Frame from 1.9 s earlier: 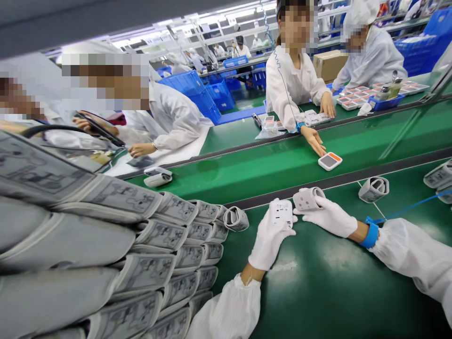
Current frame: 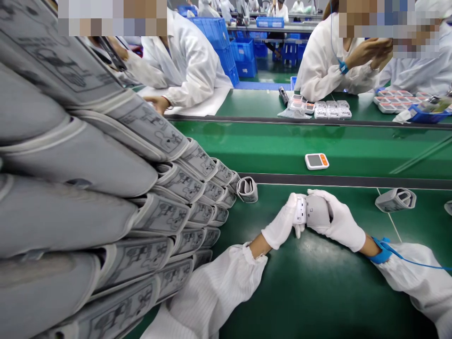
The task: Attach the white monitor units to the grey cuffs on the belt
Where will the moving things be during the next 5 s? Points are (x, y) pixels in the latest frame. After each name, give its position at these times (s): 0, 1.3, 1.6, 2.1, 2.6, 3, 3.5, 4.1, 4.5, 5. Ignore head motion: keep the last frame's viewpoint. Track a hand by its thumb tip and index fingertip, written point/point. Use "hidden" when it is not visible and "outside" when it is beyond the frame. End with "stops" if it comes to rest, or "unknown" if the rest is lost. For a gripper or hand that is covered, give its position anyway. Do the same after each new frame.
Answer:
white monitor unit with orange buttons: (300, 210) (283, 191) (281, 190) (313, 207) (316, 211) (316, 211) (314, 205) (321, 217) stops
rolled grey cuff: (318, 211) (296, 203) (295, 207) (312, 229) (318, 227) (319, 227) (320, 225) (328, 235) (327, 231) (326, 231)
white monitor unit with orange buttons: (317, 161) (280, 154) (305, 179) (327, 200) stops
left hand: (292, 191)/(314, 204) (294, 205)/(278, 180) (288, 204)/(276, 180) (294, 215)/(301, 201) (292, 221)/(302, 212) (295, 223)/(303, 215) (303, 225)/(298, 204) (314, 244)/(308, 210) (307, 238)/(310, 205) (310, 242)/(311, 209)
right hand: (308, 223)/(311, 193) (273, 161)/(276, 154) (298, 182)/(299, 170) (321, 205)/(318, 185) (313, 235)/(320, 203) (316, 233)/(319, 202) (326, 225)/(319, 205) (305, 250)/(322, 203) (310, 244)/(321, 202) (309, 243)/(319, 202)

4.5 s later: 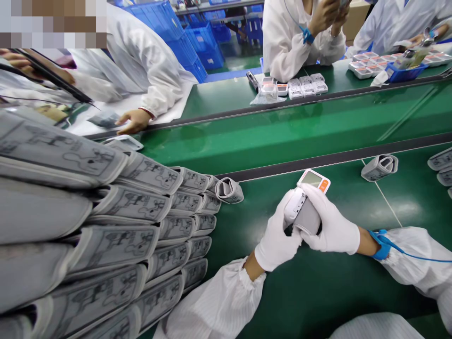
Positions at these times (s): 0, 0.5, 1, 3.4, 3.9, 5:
white monitor unit with orange buttons: (295, 205) (295, 205) (293, 210) hidden (244, 95) (244, 95)
rolled grey cuff: (307, 218) (306, 216) (303, 223) hidden (235, 103) (235, 103)
white monitor unit with orange buttons: (314, 182) (314, 182) (314, 182) (314, 182) (295, 196) (268, 200)
left hand: (298, 225)/(294, 192) (301, 228)/(295, 196) (300, 225)/(297, 202) (282, 199)/(284, 184) (287, 199)/(283, 187) (276, 194)/(273, 192)

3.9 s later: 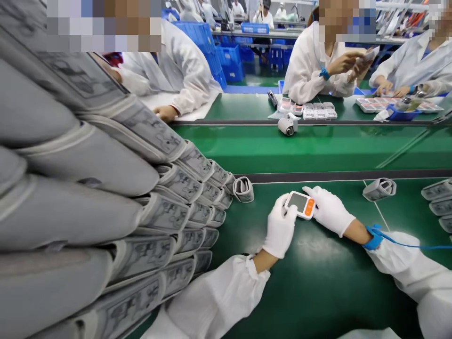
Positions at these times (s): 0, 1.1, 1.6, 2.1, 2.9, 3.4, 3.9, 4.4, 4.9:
white monitor unit with orange buttons: (300, 204) (281, 202) (279, 189) (277, 190) (273, 190) (277, 190) (279, 192) (286, 196) (287, 191)
rolled grey cuff: (243, 189) (247, 186) (293, 178) (293, 195) (299, 189) (294, 196) (294, 197) stops
left hand: (294, 205)/(291, 194) (287, 198)/(282, 197) (281, 194)/(275, 182) unknown
right hand: (306, 206)/(302, 191) (249, 200)/(250, 184) (298, 181)/(302, 165) (288, 206)/(300, 194) (294, 203)/(295, 175) (287, 211)/(291, 180) (288, 212)/(292, 180) stops

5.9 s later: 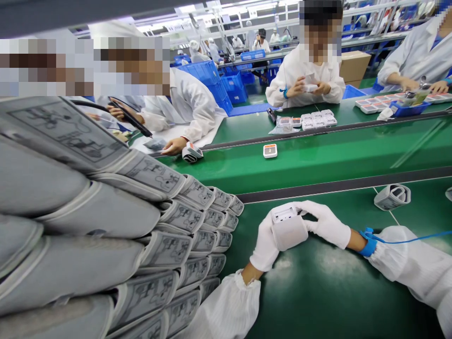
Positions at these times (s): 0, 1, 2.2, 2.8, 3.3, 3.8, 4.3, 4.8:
white monitor unit with orange buttons: (285, 213) (278, 203) (210, 146) stops
rolled grey cuff: (290, 232) (292, 205) (211, 153) stops
left hand: (290, 219)/(291, 208) (286, 222)/(275, 199) (313, 247)/(312, 253) (308, 243)/(310, 253) (308, 243)/(309, 254) (310, 244)/(307, 252) stops
right hand: (296, 225)/(290, 208) (288, 207)/(286, 183) (297, 252)/(281, 236) stops

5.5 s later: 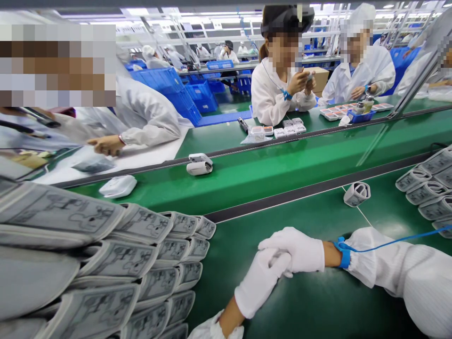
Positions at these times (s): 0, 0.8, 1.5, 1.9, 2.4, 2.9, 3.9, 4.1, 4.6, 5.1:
right hand: (278, 266)/(261, 254) (278, 266)/(261, 254) (279, 268)/(261, 255) (278, 267)/(261, 254) (277, 267)/(261, 255) (279, 268)/(260, 254) (281, 268)/(266, 262) stops

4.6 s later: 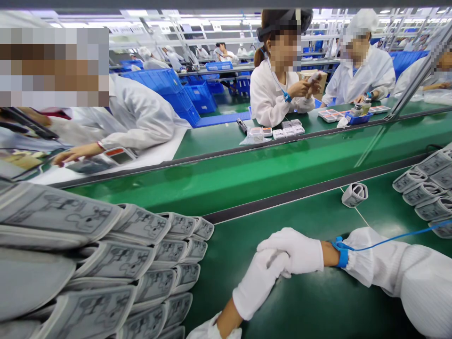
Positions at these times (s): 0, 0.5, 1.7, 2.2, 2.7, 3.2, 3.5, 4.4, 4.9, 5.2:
white monitor unit with orange buttons: hidden hidden (313, 165) (296, 163) (262, 257) (261, 254) (279, 264) (274, 234) (275, 234) (273, 239)
rolled grey cuff: (355, 195) (355, 195) (355, 195) (355, 195) (355, 195) (331, 200) (319, 202) (289, 216) (286, 217) (285, 218)
left hand: (286, 254)/(292, 266) (286, 254)/(290, 268) (283, 246)/(286, 241) (276, 240)/(279, 229) (254, 236)/(271, 230) (260, 246)/(275, 232) (284, 274)/(286, 245) (273, 230)/(273, 212) (275, 237)/(274, 208) (275, 232)/(280, 211)
right hand: (278, 267)/(263, 260) (279, 268)/(262, 260) (302, 165)/(312, 154) (290, 171)/(297, 158) (283, 258)/(281, 221) unknown

